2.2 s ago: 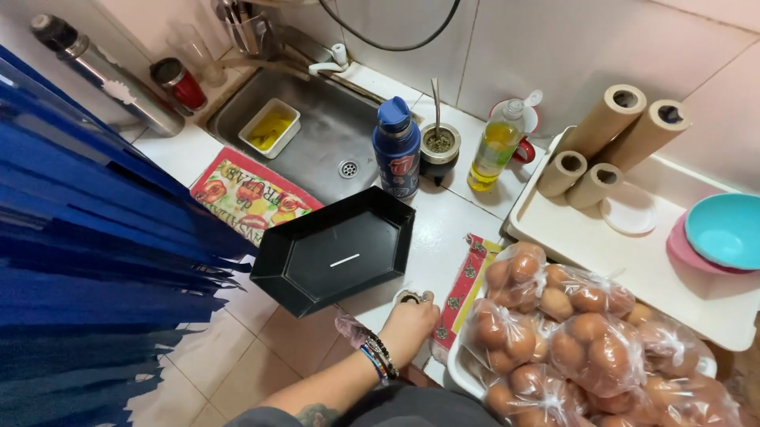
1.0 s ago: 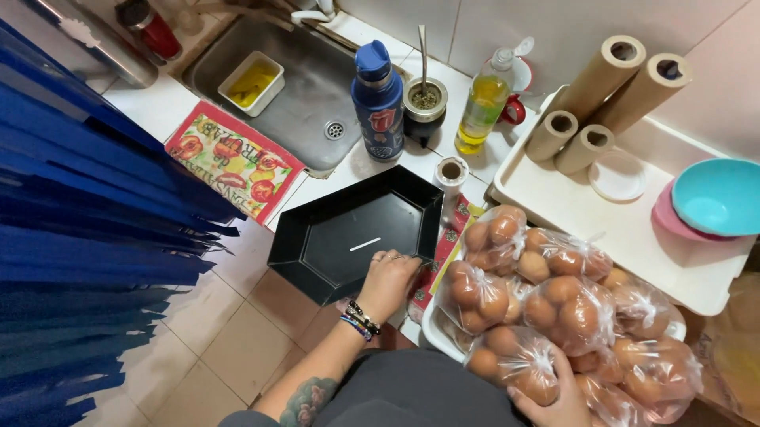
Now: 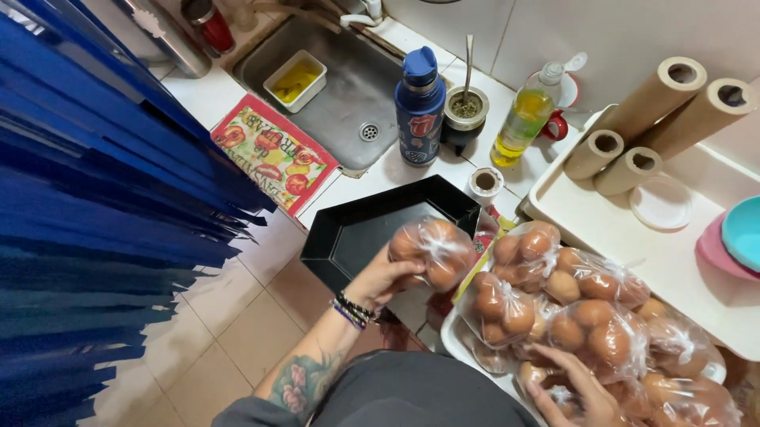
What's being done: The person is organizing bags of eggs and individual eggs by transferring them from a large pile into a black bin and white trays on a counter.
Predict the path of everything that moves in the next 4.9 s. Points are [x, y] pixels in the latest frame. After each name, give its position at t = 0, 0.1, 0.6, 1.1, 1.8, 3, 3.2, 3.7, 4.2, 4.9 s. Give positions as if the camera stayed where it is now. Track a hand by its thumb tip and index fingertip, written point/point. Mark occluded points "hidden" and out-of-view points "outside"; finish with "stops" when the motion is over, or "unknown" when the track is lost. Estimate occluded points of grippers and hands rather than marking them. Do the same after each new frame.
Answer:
knotted bag of brown eggs: [432, 253] [424, 233] [434, 231] [436, 238] [440, 244] stops
knotted bag of brown eggs: [501, 311] [501, 311] [501, 311] [501, 311] [484, 310] [379, 231] [394, 222] [405, 216] stops
left hand: [426, 270]/[429, 236] [420, 250]/[419, 220] [437, 245]/[420, 219] [442, 265]/[425, 236] [453, 306]/[447, 286] [380, 225]/[380, 220] [391, 227]/[384, 223] [391, 236]/[389, 232] [393, 236]/[399, 236] [399, 260]/[397, 268]
right hand: [526, 385]/[538, 345] [542, 392]/[546, 366] [564, 419]/[564, 394] [514, 359]/[537, 326] [482, 340]/[496, 308] [473, 354]/[471, 344] [473, 353]/[471, 341] [472, 354]/[470, 340] [506, 351]/[507, 339] [580, 345]/[627, 325]

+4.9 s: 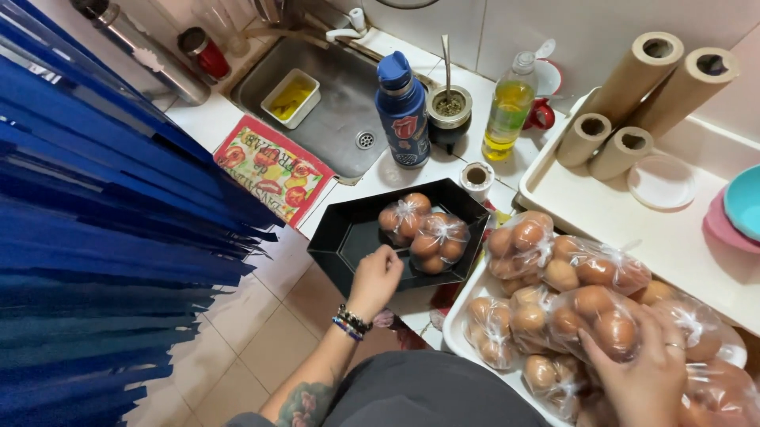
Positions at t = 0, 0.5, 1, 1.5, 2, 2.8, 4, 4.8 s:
knotted bag of brown eggs: [596, 325] [519, 335] [369, 252] [391, 260] [387, 260] [392, 260] hidden [390, 260]
knotted bag of brown eggs: [520, 247] [520, 247] [520, 247] [520, 247] [520, 247] [515, 248] [396, 273] [352, 238]
left hand: [396, 262]/[395, 270] [491, 344]/[510, 303] [357, 254]/[373, 242] [381, 251]/[397, 252] [374, 256]/[380, 251] [376, 235]/[379, 233] [374, 279]/[388, 260] [347, 246]/[343, 222]
right hand: [584, 334]/[631, 310] [512, 381]/[517, 339] [485, 359]/[484, 349] [486, 362]/[479, 358] [490, 371]/[487, 356] [525, 271]/[546, 252] [421, 329]/[416, 303] [495, 366]/[487, 353]

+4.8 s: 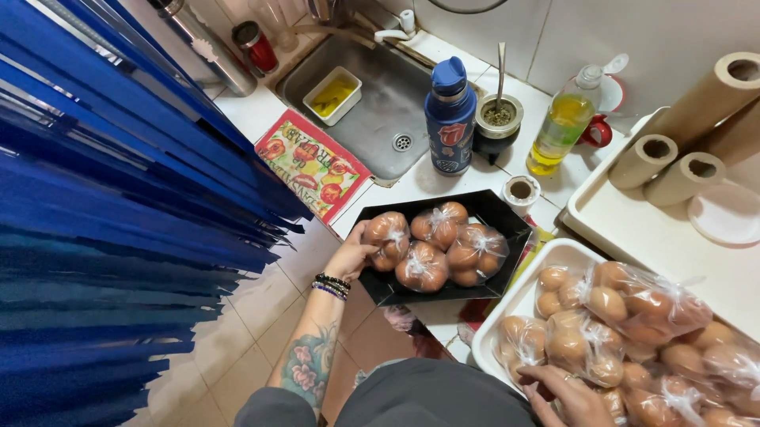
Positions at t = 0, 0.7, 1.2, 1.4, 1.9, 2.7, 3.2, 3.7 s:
knotted bag of brown eggs: [648, 304] [648, 304] [648, 304] [648, 304] [639, 306] [589, 282] [487, 223] [482, 223]
left hand: [381, 247]/[378, 223] [379, 245]/[374, 236] [384, 235]/[381, 216] [384, 239]/[381, 219] [393, 255]/[386, 226] [403, 273]/[403, 261] [427, 286]/[424, 271] [419, 285]/[419, 270]
right hand: [528, 389]/[521, 374] [522, 393]/[515, 375] [517, 395]/[509, 374] [521, 398]/[516, 377] [659, 329]/[682, 293] [630, 293]/[628, 277] [504, 221]/[508, 212] [486, 243]/[499, 196]

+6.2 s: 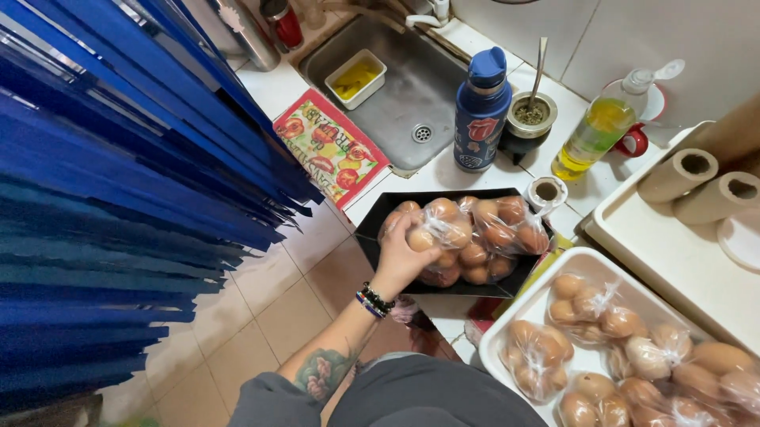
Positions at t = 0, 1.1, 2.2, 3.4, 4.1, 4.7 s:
knotted bag of light brown eggs: [439, 227] [433, 212] stops
knotted bag of brown eggs: [659, 407] [659, 407] [659, 407] [660, 414] [657, 408] [576, 385]
left hand: [444, 256]/[425, 229] [443, 231]/[423, 183] [440, 238]/[426, 177] [400, 233]/[397, 220] [452, 259]/[453, 248] [547, 403]/[575, 328]

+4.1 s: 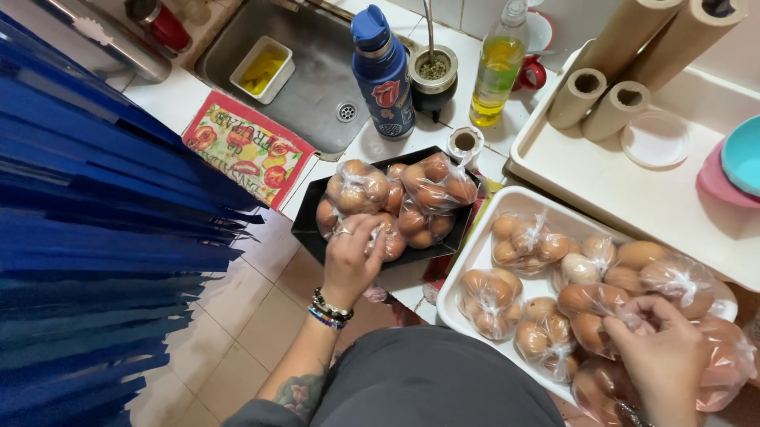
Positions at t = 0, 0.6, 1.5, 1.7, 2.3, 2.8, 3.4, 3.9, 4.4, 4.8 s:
knotted bag of brown eggs: [597, 316] [519, 318] [434, 234] [440, 229] [445, 224] [434, 225] stops
knotted bag of large tan eggs: [660, 278] [660, 278] [660, 278] [660, 278] [660, 278] [641, 282] [512, 266] [352, 240] [338, 241] [335, 246]
left hand: [385, 231]/[383, 219] [496, 342]/[511, 264] [432, 249]/[420, 218] [445, 247]/[422, 212] [455, 255]/[451, 215] [453, 296]/[457, 283] [462, 320]/[460, 254] [339, 254]/[337, 218] [328, 248]/[331, 215] [326, 240]/[318, 218]
right hand: [612, 323]/[620, 317] [546, 330]/[553, 330] [501, 311]/[492, 303] [500, 311]/[491, 302] [581, 310]/[587, 279] [662, 292]/[675, 287] [549, 280]/[560, 277] [475, 326]/[462, 320] [537, 351]/[514, 344] [543, 352]/[520, 343]

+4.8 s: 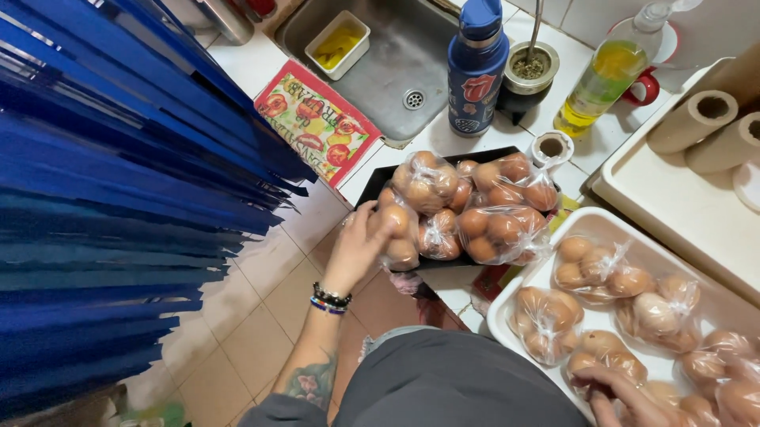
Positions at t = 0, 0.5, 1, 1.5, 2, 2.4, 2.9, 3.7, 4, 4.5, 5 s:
knotted bag of large tan eggs: [394, 235] [382, 229] [508, 318] [517, 325] [512, 328] [511, 329] [493, 307] [392, 238] [401, 231] [404, 232] [425, 235]
left hand: [389, 227]/[380, 203] [385, 229]/[374, 199] [485, 323]/[500, 268] [510, 344]/[514, 284] [505, 315]/[514, 283] [509, 318]/[511, 285] [482, 291]/[487, 258] [399, 215]/[398, 219] [400, 208]/[383, 217] [413, 234]/[388, 193] [430, 245]/[419, 218]
right hand: [602, 389]/[578, 374] [578, 381]/[566, 375] [514, 350]/[548, 289] [516, 350]/[557, 290] [518, 342]/[544, 281] [511, 340]/[533, 290] [523, 335]/[535, 286] [534, 348]/[517, 336] [537, 345]/[521, 337] [672, 372]/[664, 353] [652, 412]/[679, 383]

